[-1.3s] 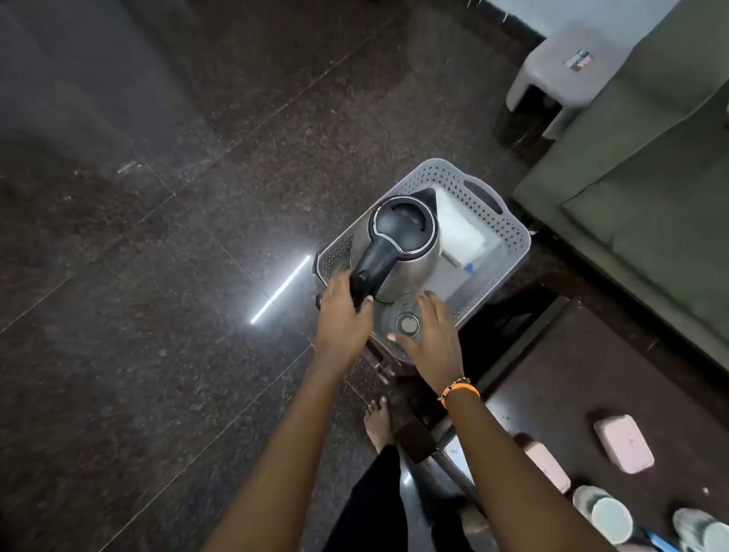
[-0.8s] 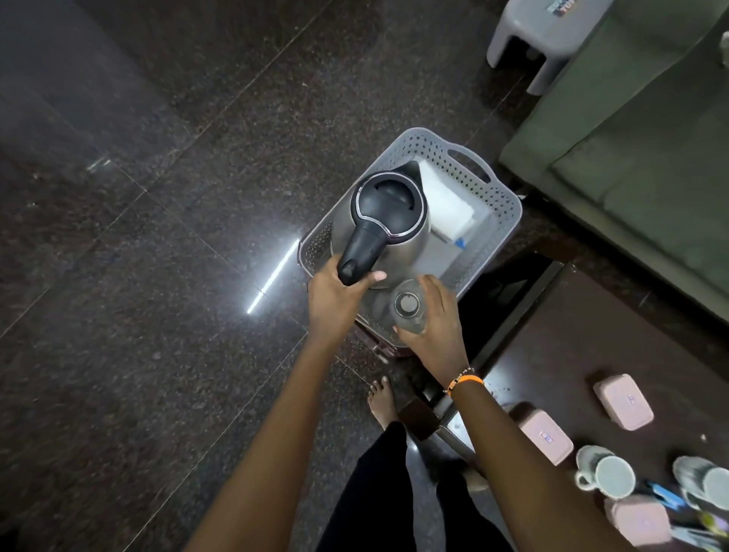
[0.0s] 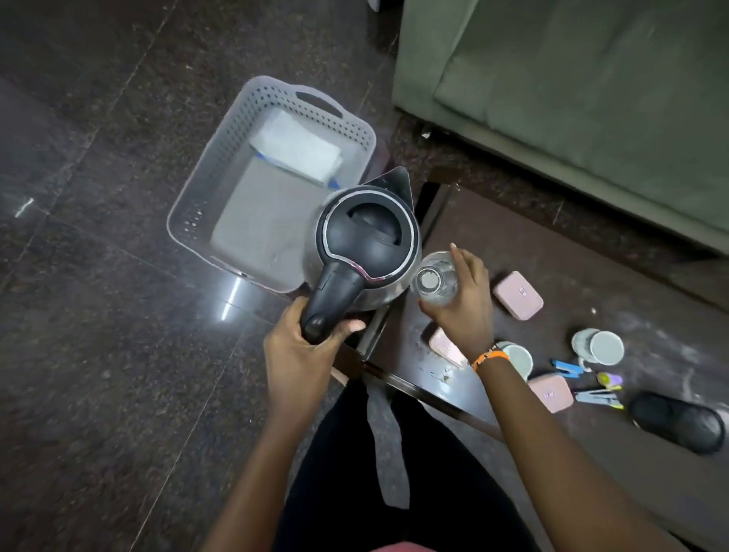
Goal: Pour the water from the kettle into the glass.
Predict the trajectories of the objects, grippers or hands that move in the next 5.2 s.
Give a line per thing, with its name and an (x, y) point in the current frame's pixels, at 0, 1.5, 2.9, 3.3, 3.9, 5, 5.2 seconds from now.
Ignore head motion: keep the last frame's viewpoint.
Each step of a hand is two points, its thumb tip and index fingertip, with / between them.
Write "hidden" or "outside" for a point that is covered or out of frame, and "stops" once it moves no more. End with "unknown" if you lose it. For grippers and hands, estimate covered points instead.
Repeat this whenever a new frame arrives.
steel kettle with black lid and handle: (360, 248) (428, 330) (441, 342) stops
clear drinking glass: (436, 279) (458, 292) stops
left hand: (363, 322)/(335, 307) (439, 373)/(411, 379) (457, 354)/(422, 361) (466, 348)/(425, 354) stops
right hand: (419, 301)/(451, 247) (474, 308)/(482, 316) (471, 313)/(478, 301) (471, 312)/(479, 301) (469, 320)/(476, 281) stops

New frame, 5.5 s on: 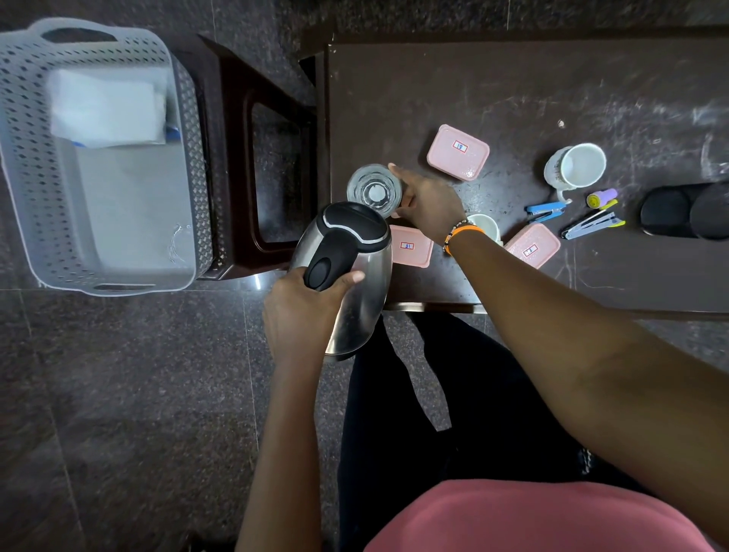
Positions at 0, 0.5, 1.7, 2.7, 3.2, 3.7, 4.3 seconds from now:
left hand: (364, 268)/(328, 295) (364, 266)/(329, 292) (368, 264)/(340, 286) (366, 263)/(339, 281) (366, 260)/(333, 274) (364, 262)/(337, 275) (361, 261)/(332, 272)

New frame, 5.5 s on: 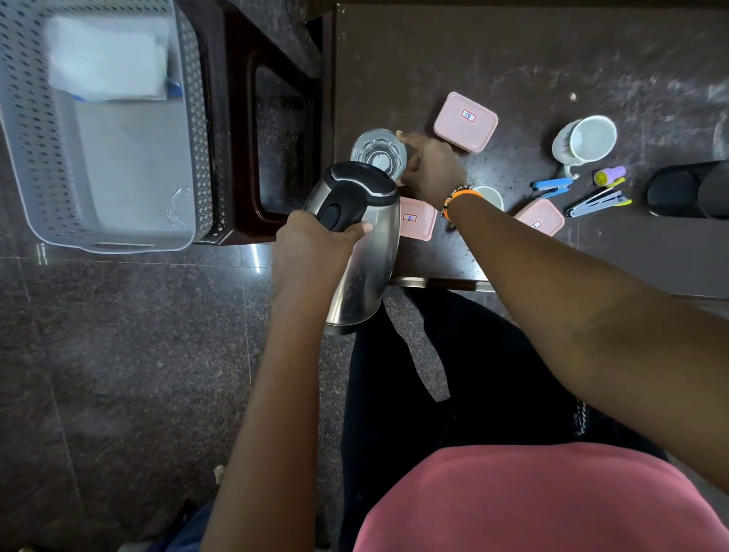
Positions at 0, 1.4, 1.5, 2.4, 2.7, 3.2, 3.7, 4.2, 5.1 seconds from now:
left hand: (371, 217)/(334, 228) (368, 212)/(326, 215) (369, 211)/(326, 214) (372, 207)/(328, 211) (373, 209)/(328, 213) (372, 208)/(327, 212) (371, 206)/(327, 212) (371, 204)/(324, 210) (367, 228)/(338, 248)
right hand: (406, 179)/(397, 135) (401, 175)/(396, 138) (401, 175)/(396, 138) (396, 171)/(393, 140) (397, 167)/(393, 140) (400, 174)/(395, 136) stops

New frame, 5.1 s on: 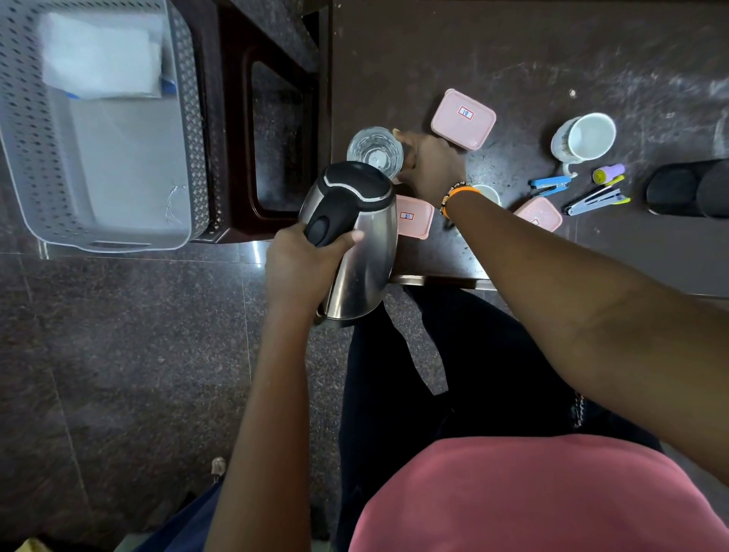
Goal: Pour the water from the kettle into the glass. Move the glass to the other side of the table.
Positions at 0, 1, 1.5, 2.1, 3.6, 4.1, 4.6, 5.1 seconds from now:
steel kettle with black lid and handle: (351, 236) (232, 217) (47, 138) (91, 128) (94, 160) stops
clear drinking glass: (375, 154) (387, 156) (387, 156) (387, 156) (376, 160) (518, 100) (572, 78) (569, 79)
left hand: (362, 229)/(332, 249) (143, 338)/(123, 325) outside (7, 204)/outside (343, 192)/(334, 170) (452, 161)/(452, 132) (521, 144)/(529, 115) (499, 142)/(505, 112)
right hand: (400, 173)/(394, 133) (296, 202)/(278, 190) (176, 180)/(176, 158) (196, 174)/(197, 148) (379, 183)/(367, 126) (512, 131)/(545, 51) (565, 103)/(612, 29) (553, 97)/(611, 25)

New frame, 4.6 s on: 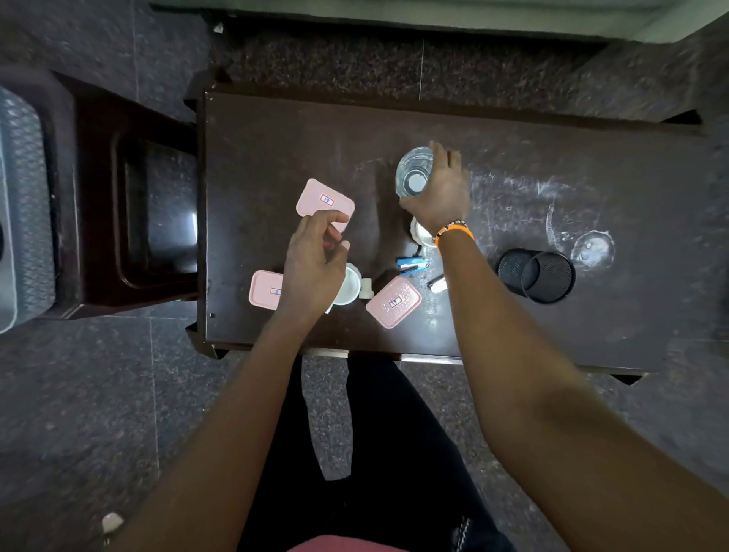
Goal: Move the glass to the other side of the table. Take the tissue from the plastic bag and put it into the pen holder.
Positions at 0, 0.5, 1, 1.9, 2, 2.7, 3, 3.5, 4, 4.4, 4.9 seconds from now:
clear plastic bag with blue zip: outside outside outside outside outside (285, 249) (332, 296) (434, 330) (442, 317) (447, 355) (458, 379)
left hand: (340, 245)/(346, 220) (321, 242)/(324, 216) (47, 262)/(25, 238) outside outside (235, 285)/(255, 270) (357, 320)/(383, 326) (392, 337)/(396, 354) (406, 348)/(413, 362) (410, 367)/(412, 373) (413, 385)/(419, 392)
right hand: (402, 201)/(434, 143) (389, 196)/(429, 142) (74, 226)/(64, 208) outside outside (381, 287)/(364, 273) (381, 310)/(400, 304) (509, 366)/(501, 332) (447, 343)/(434, 326) (447, 360)/(437, 345) (433, 364)/(418, 357)

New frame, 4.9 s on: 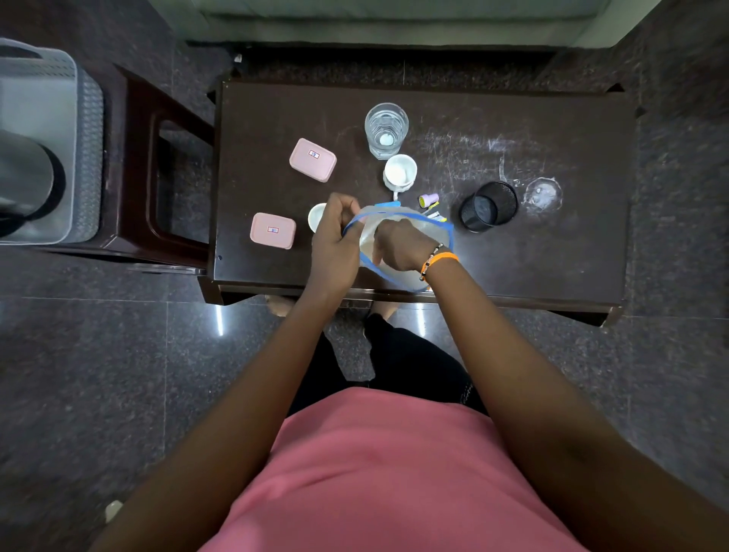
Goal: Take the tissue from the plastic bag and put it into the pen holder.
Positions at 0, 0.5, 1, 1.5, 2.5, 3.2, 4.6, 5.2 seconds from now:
clear plastic bag with blue zip: (399, 233) (378, 243) (369, 252) (362, 256) (402, 228) (430, 242) (438, 254) (451, 261)
white tissue: hidden hidden hidden (363, 220) (487, 219) (447, 245) (498, 199) (498, 199)
left hand: (359, 224)/(360, 219) (350, 228)/(350, 226) (342, 224)/(347, 225) (325, 233)/(329, 215) (353, 208)/(372, 212) (414, 253)/(429, 229) (367, 204)/(393, 223) (405, 242)/(397, 248)
right hand: (387, 242)/(379, 247) (379, 270)/(367, 262) (373, 276)/(364, 268) (403, 217)/(374, 215) (496, 207)/(482, 199) (451, 248)/(451, 223) (466, 243)/(482, 235) (470, 255)/(473, 263)

